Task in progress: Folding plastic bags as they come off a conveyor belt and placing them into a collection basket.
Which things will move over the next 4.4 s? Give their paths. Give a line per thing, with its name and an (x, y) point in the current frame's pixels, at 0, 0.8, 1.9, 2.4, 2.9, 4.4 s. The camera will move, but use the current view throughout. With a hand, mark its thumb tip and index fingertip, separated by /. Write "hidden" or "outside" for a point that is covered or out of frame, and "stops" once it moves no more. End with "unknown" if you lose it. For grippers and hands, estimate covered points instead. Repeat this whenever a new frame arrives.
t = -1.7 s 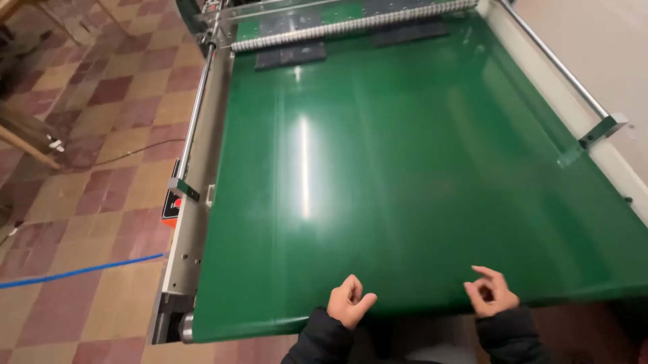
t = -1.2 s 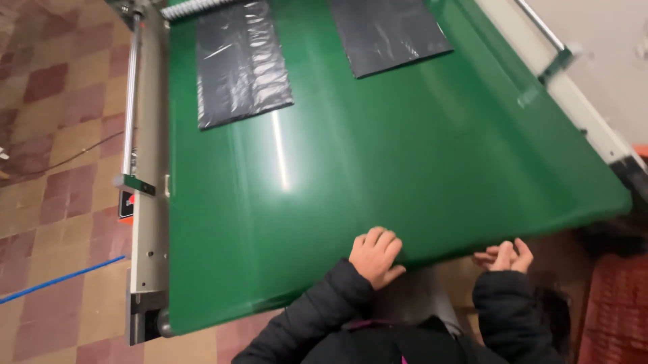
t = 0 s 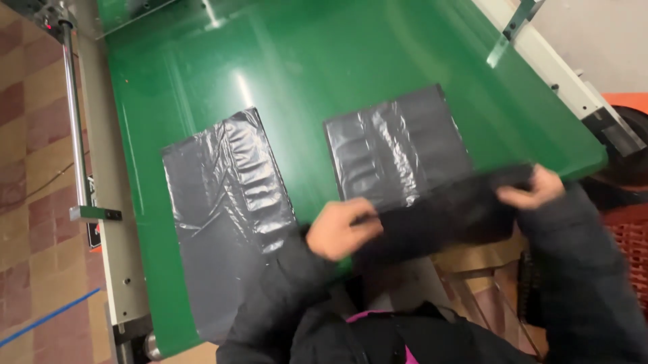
dark gray plastic bag: (415, 187) (412, 174) (406, 150) (403, 161) (414, 179) (420, 162)
dark gray plastic bag: (231, 217) (231, 217) (231, 217) (231, 217) (231, 217) (250, 208)
left hand: (379, 228)/(374, 219) (352, 135)/(338, 131) (352, 157)/(333, 141) (381, 204)/(371, 162) (388, 183)/(385, 186) (197, 264)/(208, 255)
right hand: (502, 194)/(499, 182) (428, 121)/(434, 95) (450, 166)/(443, 152) (438, 150)/(452, 118) (423, 206)/(420, 198) (372, 198)/(356, 196)

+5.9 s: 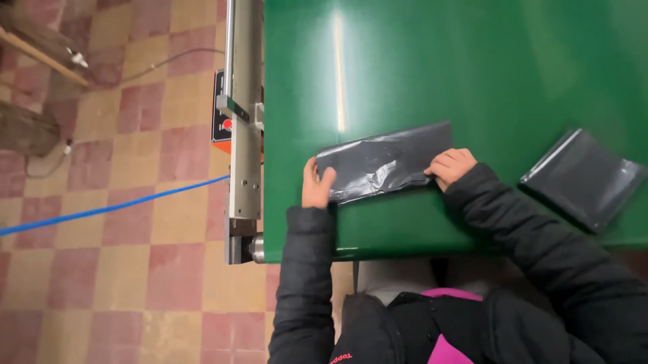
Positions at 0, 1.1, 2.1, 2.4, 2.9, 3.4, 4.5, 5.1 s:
dark gray plastic bag: (583, 179) (583, 179) (618, 153) outside outside hidden hidden hidden
dark gray plastic bag: (383, 162) (413, 162) (615, 143) outside outside hidden hidden hidden
dark gray plastic bag: hidden hidden hidden hidden hidden hidden (588, 106) (577, 148)
left hand: (331, 171)/(323, 157) (393, 149)/(380, 150) (611, 139)/(590, 126) outside (468, 174)/(463, 160) (452, 169)/(447, 159) (594, 214)/(608, 199) (530, 109)/(524, 116)
right hand: (437, 174)/(429, 171) (424, 187)/(432, 177) outside outside outside outside outside outside

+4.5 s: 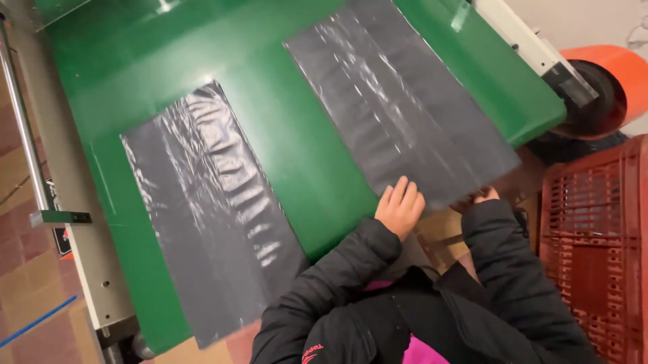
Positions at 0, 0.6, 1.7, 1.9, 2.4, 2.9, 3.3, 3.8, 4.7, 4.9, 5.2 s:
dark gray plastic bag: (400, 106) (384, 148) (364, 129) (365, 117) (390, 103) (391, 132) (382, 143) (339, 187) stops
dark gray plastic bag: (213, 212) (213, 212) (213, 212) (213, 212) (213, 212) (213, 212) (213, 212) (210, 188) (226, 200) (234, 205) (243, 201)
left hand: (413, 201)/(414, 186) (321, 131)/(323, 137) (298, 129)/(332, 124) (291, 132)/(323, 128) (353, 165)/(352, 154) (357, 125)/(363, 142) (363, 140)/(338, 140) (187, 309)/(182, 316) (142, 215)/(134, 209) (163, 217)/(146, 208) (173, 207)/(153, 201)
right hand: (488, 182)/(481, 179) (437, 109)/(438, 97) (394, 93)/(396, 85) (423, 128)/(418, 125) (413, 136)/(409, 123) (404, 168)/(401, 150) (407, 170)/(426, 174) (303, 259)/(305, 241) (239, 133)/(232, 148) (237, 145)/(241, 138) (249, 151)/(248, 135)

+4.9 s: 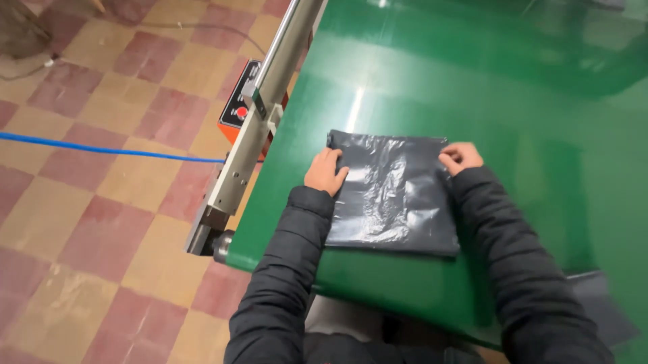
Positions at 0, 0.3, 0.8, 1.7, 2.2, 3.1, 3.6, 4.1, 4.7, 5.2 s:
dark gray plastic bag: (602, 308) (602, 308) (602, 308) (602, 308) (602, 308) (646, 261) outside outside hidden hidden
dark gray plastic bag: (391, 194) (401, 188) (412, 184) (444, 199) (436, 204) outside outside outside hidden hidden
left hand: (348, 169)/(341, 152) (373, 173)/(361, 156) (323, 147)/(352, 157) (381, 244)/(374, 240) (384, 192)/(366, 197) (609, 223)/(592, 214) (627, 259)/(635, 247) (542, 241)/(550, 230) (501, 222)/(501, 210) (537, 273)/(537, 240)
right hand: (443, 150)/(446, 145) (432, 156)/(438, 141) (460, 210)/(453, 204) (378, 244)/(373, 231) (417, 222)/(412, 208) (642, 265)/outside outside outside outside (602, 279)/(618, 263)

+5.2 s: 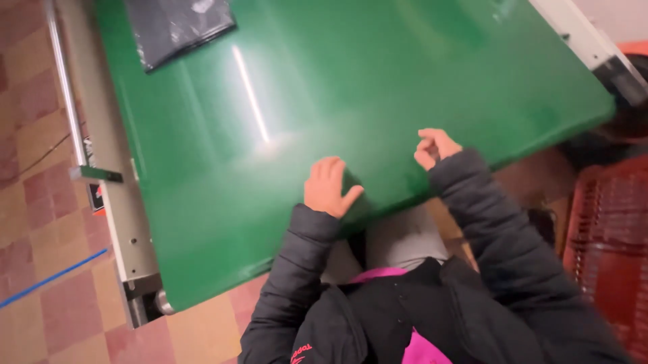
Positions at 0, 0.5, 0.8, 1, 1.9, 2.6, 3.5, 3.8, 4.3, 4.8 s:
dark gray plastic bag: hidden (373, 33) (391, 92) (381, 116) (359, 117) (355, 121) (375, 138) (381, 128) (388, 141) (388, 141)
dark gray plastic bag: (180, 25) (180, 25) (180, 25) (180, 25) (180, 25) (180, 25) (180, 25) (180, 25) (180, 25) (194, 206)
left hand: (358, 188)/(339, 161) (377, 199)/(372, 157) (386, 183)/(388, 165) (376, 214)/(386, 202) (301, 112)/(291, 107) (280, 103)/(315, 102) (344, 145)/(349, 157) (345, 124)/(339, 132) (262, 210)/(257, 219) (190, 288)/(195, 285)
right hand: (420, 155)/(423, 133) (482, 142)/(491, 134) (497, 155)/(485, 148) (497, 158)/(495, 140) (395, 64)/(410, 42) (407, 102)/(405, 98) (373, 183)/(364, 176) (399, 146)/(406, 138) (360, 216)/(373, 211) (305, 254)/(310, 246)

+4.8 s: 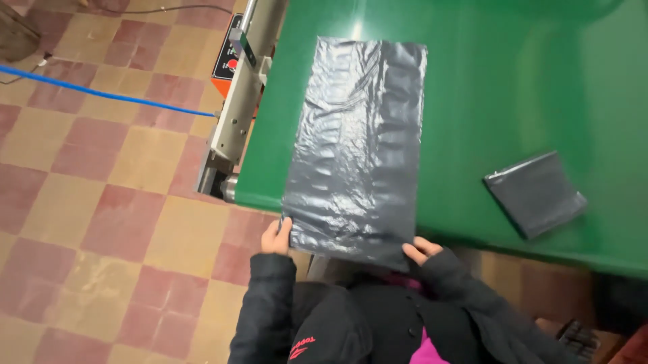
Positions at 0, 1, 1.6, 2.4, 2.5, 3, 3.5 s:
dark gray plastic bag: (356, 154) (373, 157) (376, 157) (401, 153) (416, 160) (425, 172) (537, 164)
left hand: (287, 222)/(289, 223) (337, 146)/(330, 132) (312, 118)/(341, 131) (345, 193)/(343, 189) (364, 209)/(361, 205) (395, 157)/(383, 161) (492, 154)/(493, 147)
right hand: (408, 250)/(409, 244) (415, 119)/(422, 102) (418, 136)/(417, 128) (400, 199)/(390, 178) (384, 211)/(372, 194) (428, 187)/(422, 187) (531, 189)/(570, 176)

